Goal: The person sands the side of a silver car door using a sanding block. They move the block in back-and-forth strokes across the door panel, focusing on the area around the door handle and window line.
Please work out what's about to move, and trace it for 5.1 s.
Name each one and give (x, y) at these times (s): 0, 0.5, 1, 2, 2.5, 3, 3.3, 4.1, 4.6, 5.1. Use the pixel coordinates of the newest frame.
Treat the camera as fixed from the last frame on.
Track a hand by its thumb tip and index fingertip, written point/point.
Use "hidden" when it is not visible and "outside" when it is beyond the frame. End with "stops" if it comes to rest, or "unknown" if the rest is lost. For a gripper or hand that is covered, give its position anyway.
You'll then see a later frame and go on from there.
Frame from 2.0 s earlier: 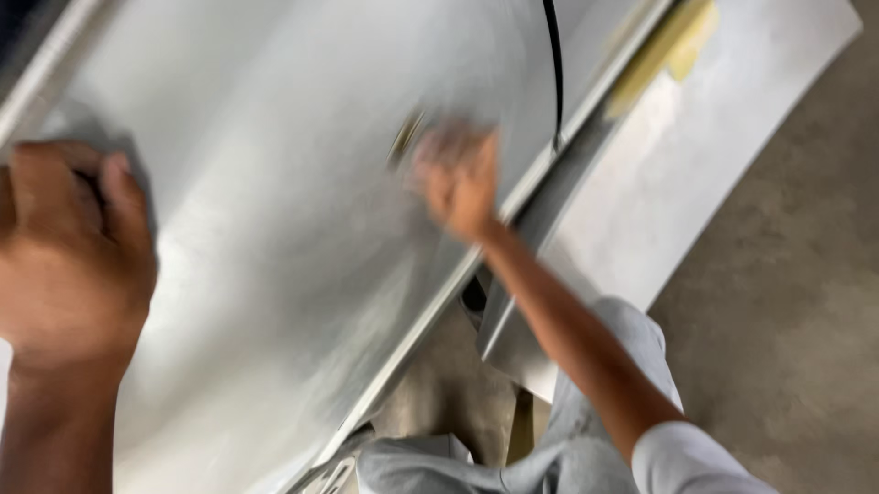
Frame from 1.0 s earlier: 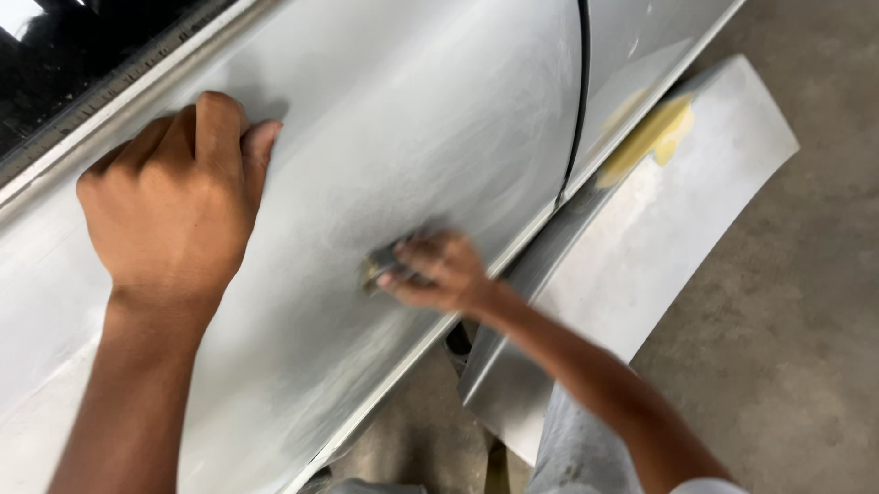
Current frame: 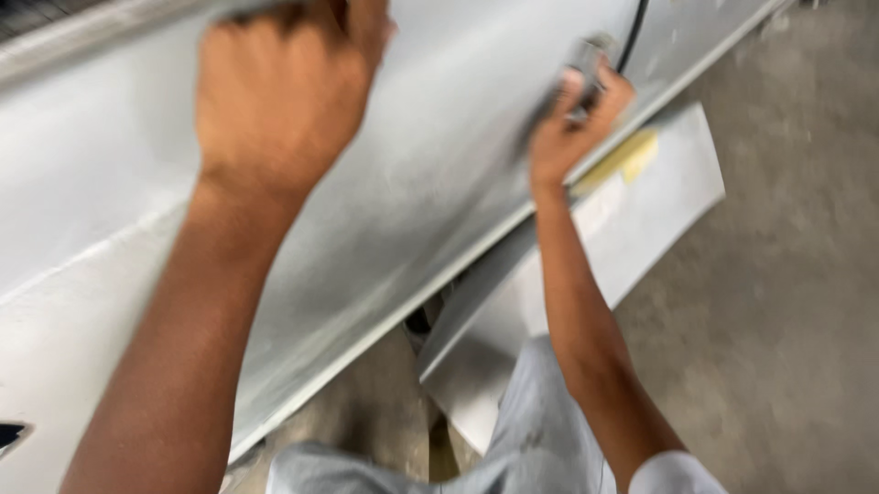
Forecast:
grey sandpaper-wrapped sanding block: (585, 71) (451, 185) (562, 102) (547, 79) (590, 50) (523, 74) (493, 112) outside (528, 59) outside
left hand: (377, 34)/(343, 6) (372, 30)/(335, 9) (358, 34)/(320, 18) (360, 34)/(317, 41) (362, 39)/(323, 56) (366, 33)/(339, 49) (328, 48)/(338, 58) (340, 45)/(352, 35) (363, 32)/(367, 21) (381, 22)/(385, 3)
right hand: (554, 113)/(574, 104) (470, 168)/(486, 148) (530, 112)/(547, 102) (540, 90)/(552, 74) (579, 67)/(593, 50) (532, 82)/(541, 56) (501, 124)/(508, 96) outside (542, 74)/(552, 38) outside

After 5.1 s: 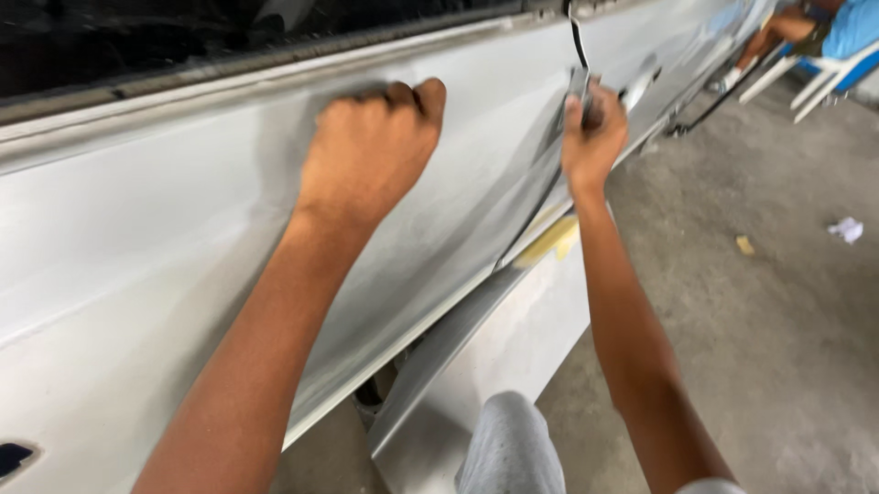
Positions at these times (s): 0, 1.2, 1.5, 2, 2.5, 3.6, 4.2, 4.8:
grey sandpaper-wrapped sanding block: (581, 96) (467, 159) (528, 111) (536, 89) (519, 89) (561, 97) (462, 160) (473, 216)
left hand: (390, 116)/(397, 103) (407, 111)/(405, 102) (407, 110)/(407, 103) (416, 107)/(415, 97) (425, 106)/(422, 89) (435, 102)/(430, 91) (414, 106)/(410, 94) (441, 210)/(470, 197)
right hand: (563, 106)/(573, 100) (483, 174)/(491, 149) (524, 122)/(536, 102) (533, 105)/(536, 89) (541, 107)/(541, 88) (544, 99)/(560, 74) (484, 161)/(495, 128) (458, 203)/(478, 181)

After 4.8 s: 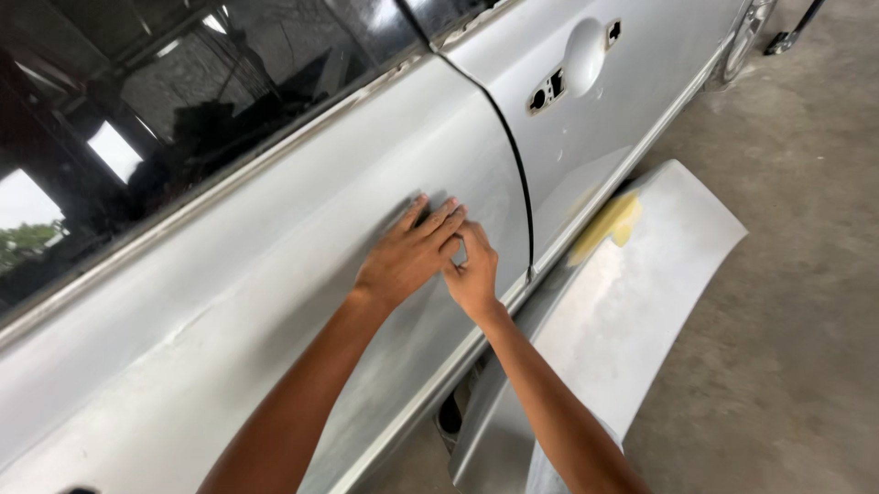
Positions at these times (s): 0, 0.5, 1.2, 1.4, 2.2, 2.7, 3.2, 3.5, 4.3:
grey sandpaper-wrapped sanding block: (455, 247) (410, 150) (254, 219) (205, 245) (404, 117) (388, 104) (427, 75) (370, 163) (367, 135)
left hand: (423, 251)/(447, 230) (404, 178)/(407, 159) (272, 245)/(265, 233) (230, 246)/(233, 241) (399, 137)/(388, 116) (392, 133)/(395, 112) (425, 104)/(431, 84) (381, 173)/(390, 158) (377, 148)/(384, 138)
right hand: (437, 240)/(445, 215) (440, 343)/(441, 318) (440, 442)/(429, 416) (442, 436)/(436, 411) (439, 411)/(433, 397) (444, 272)/(456, 231) (436, 331)/(451, 280) (436, 332)/(447, 283) (437, 337)/(441, 287)

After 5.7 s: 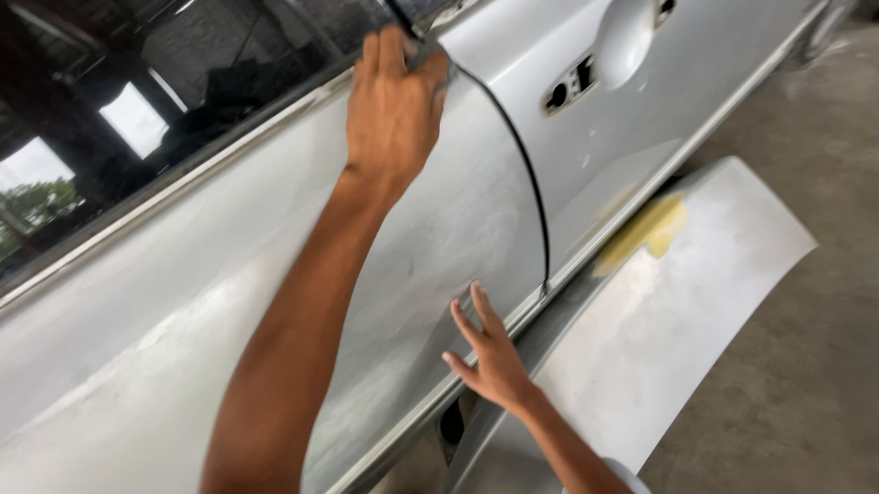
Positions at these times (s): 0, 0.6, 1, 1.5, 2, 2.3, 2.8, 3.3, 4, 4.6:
grey sandpaper-wrapped sanding block: (423, 58) (432, 72) (468, 86) (463, 92) (438, 104) (408, 78) (376, 50) (335, 62) (321, 83) (392, 83)
left hand: (440, 95)/(441, 68) (440, 105)/(441, 87) (461, 90)/(461, 80) (443, 113)/(456, 104) (428, 125)/(436, 101) (410, 95)/(416, 73) (404, 95)/(415, 67) (383, 110)/(386, 87) (343, 137)/(363, 115) (386, 93)/(398, 81)

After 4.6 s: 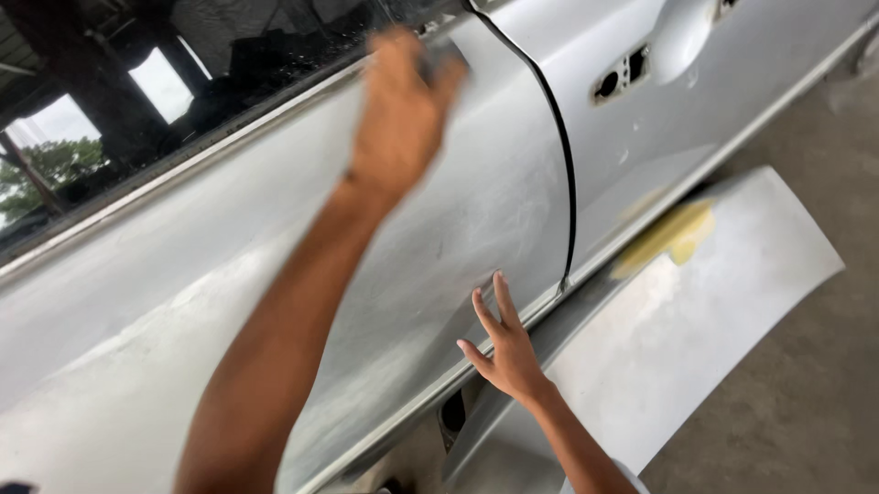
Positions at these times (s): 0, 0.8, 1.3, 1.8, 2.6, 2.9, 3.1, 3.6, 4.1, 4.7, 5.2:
grey sandpaper-wrapped sanding block: (438, 60) (437, 52) (491, 77) (496, 71) (453, 14) (451, 5) (454, 11) (424, 21) (392, 47) (420, 132) (386, 123)
left hand: (431, 70)/(444, 59) (457, 94)/(470, 67) (492, 106)/(507, 92) (481, 105)/(500, 90) (471, 65)/(475, 45) (465, 81)/(485, 61) (473, 65)/(483, 34) (436, 73)/(455, 50) (410, 99)/(424, 84) (387, 123)/(410, 104) (367, 119)/(381, 100)

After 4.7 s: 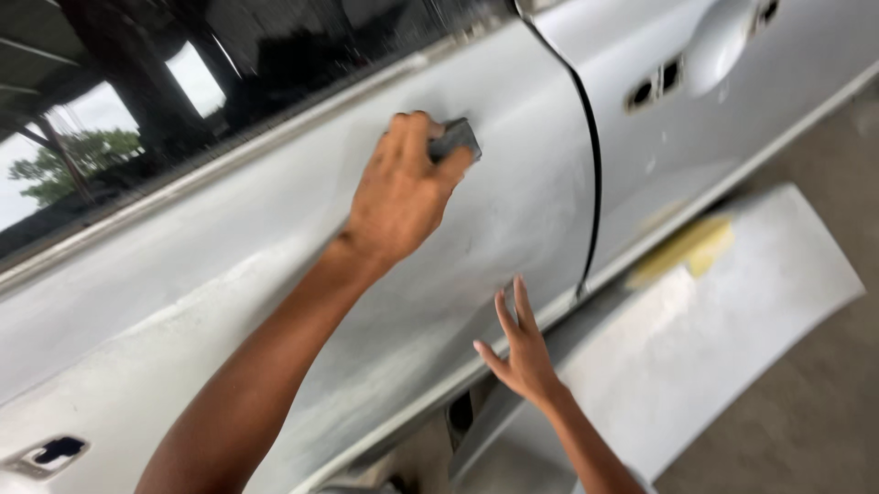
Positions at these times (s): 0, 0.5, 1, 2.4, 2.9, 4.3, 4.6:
grey sandpaper-wrapped sanding block: (452, 140) (421, 131) (385, 120) (345, 193) (359, 161) (402, 163) (402, 149)
left hand: (422, 131)/(445, 113) (404, 127)/(419, 109) (378, 134)/(393, 122) (313, 175)/(332, 176) (332, 153)/(349, 154) (385, 174)/(398, 165) (361, 138)/(388, 131)

